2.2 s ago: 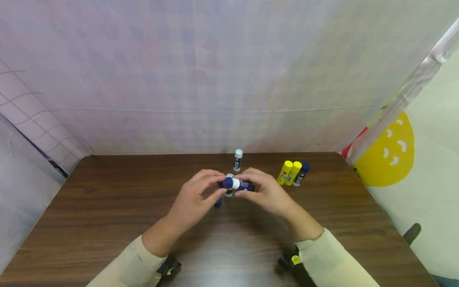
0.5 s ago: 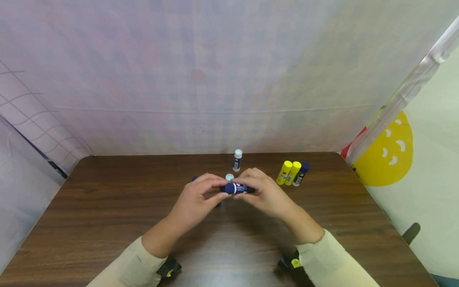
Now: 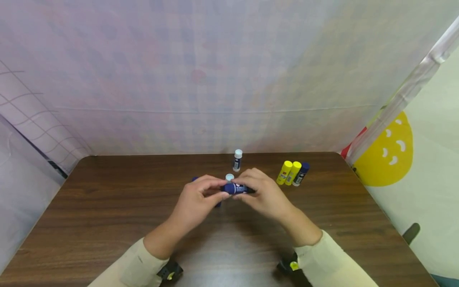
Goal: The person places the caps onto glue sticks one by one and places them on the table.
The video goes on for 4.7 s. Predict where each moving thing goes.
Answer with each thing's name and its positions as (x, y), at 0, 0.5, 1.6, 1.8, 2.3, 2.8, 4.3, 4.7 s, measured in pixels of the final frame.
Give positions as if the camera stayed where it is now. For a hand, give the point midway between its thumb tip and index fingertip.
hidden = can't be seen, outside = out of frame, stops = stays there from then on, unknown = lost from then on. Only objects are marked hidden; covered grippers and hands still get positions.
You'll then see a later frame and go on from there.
dark blue glue stick: (241, 189) (240, 189) (242, 187) (242, 186) (246, 181) (264, 167) (322, 161) (318, 166)
dark blue glue stick cap: (229, 188) (229, 188) (231, 187) (231, 187) (234, 181) (254, 163) (327, 149) (323, 155)
left hand: (235, 187) (235, 187) (236, 186) (236, 187) (236, 183) (232, 181) (229, 190) (228, 193)
right hand: (239, 188) (239, 188) (240, 188) (240, 187) (244, 181) (261, 167) (324, 154) (320, 159)

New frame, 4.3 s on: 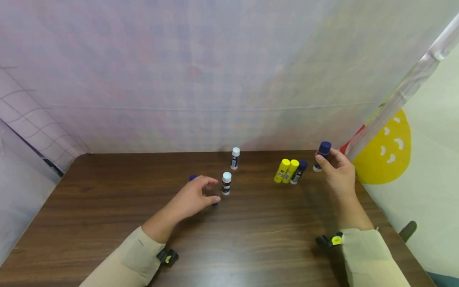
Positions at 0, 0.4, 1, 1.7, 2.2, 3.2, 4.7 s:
dark blue glue stick: (320, 159) (316, 164) (311, 171) (305, 175) stops
dark blue glue stick cap: (325, 147) (321, 153) (316, 161) (311, 165) stops
left hand: (226, 188) (226, 191) (225, 195) (226, 197) stops
right hand: (322, 152) (318, 157) (315, 165) (308, 169) (308, 170) (307, 170) (318, 157)

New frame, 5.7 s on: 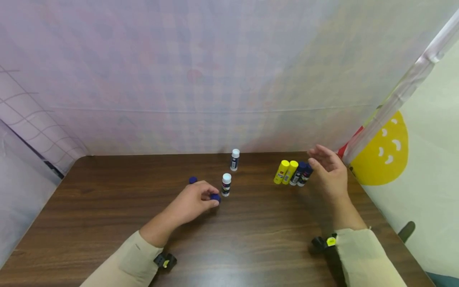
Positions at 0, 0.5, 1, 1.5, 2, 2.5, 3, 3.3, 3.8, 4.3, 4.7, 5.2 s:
right hand: (317, 153) (298, 159) (275, 165) (255, 165) (243, 169) (237, 174) (234, 175) (233, 178) (231, 182) (231, 183) (232, 184) (235, 182)

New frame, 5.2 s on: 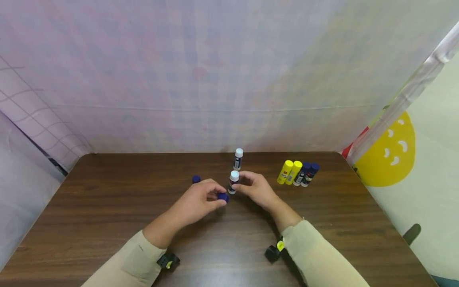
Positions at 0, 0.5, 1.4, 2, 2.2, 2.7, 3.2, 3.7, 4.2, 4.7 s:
dark blue glue stick: (233, 182) (235, 182) (239, 181) (239, 181) (240, 181) (237, 182) (237, 186) (240, 189) stops
dark blue glue stick cap: (223, 197) (223, 195) (224, 189) (223, 185) (222, 183) (222, 181) (224, 182) (225, 186) stops
left hand: (233, 196) (233, 195) (232, 188) (231, 185) (231, 184) (229, 183) (230, 183) (232, 184) stops
right hand: (238, 181) (240, 181) (243, 179) (243, 180) (243, 180) (241, 184) (239, 187) (239, 190) stops

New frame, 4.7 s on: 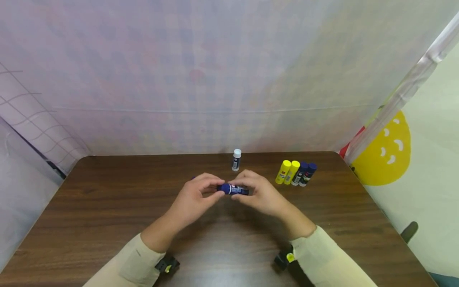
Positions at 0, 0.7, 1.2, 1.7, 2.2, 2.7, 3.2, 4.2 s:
dark blue glue stick: (239, 190) (239, 191) (239, 189) (247, 181) (276, 171) (301, 166) (326, 160) (322, 173)
dark blue glue stick cap: (225, 188) (226, 189) (227, 187) (235, 177) (269, 163) (303, 154) (331, 149) (329, 163)
left hand: (232, 187) (232, 187) (233, 186) (228, 175) (222, 165) (214, 163) (209, 167) (206, 177)
right hand: (236, 191) (237, 192) (237, 191) (246, 182) (276, 170) (304, 160) (328, 155) (326, 168)

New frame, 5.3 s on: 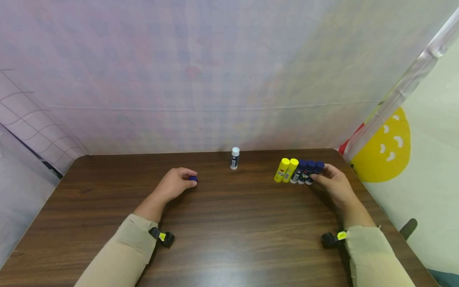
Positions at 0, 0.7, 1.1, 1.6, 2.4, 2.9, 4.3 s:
dark blue glue stick cap: (193, 179) (192, 177) (195, 176) (200, 176) (204, 177) (207, 178) (212, 181)
left hand: (205, 177) (204, 174) (206, 174) (211, 175) (215, 176) (218, 177) (223, 180)
right hand: (317, 170) (317, 168) (325, 158) (331, 151) (304, 140) (274, 143) (245, 150)

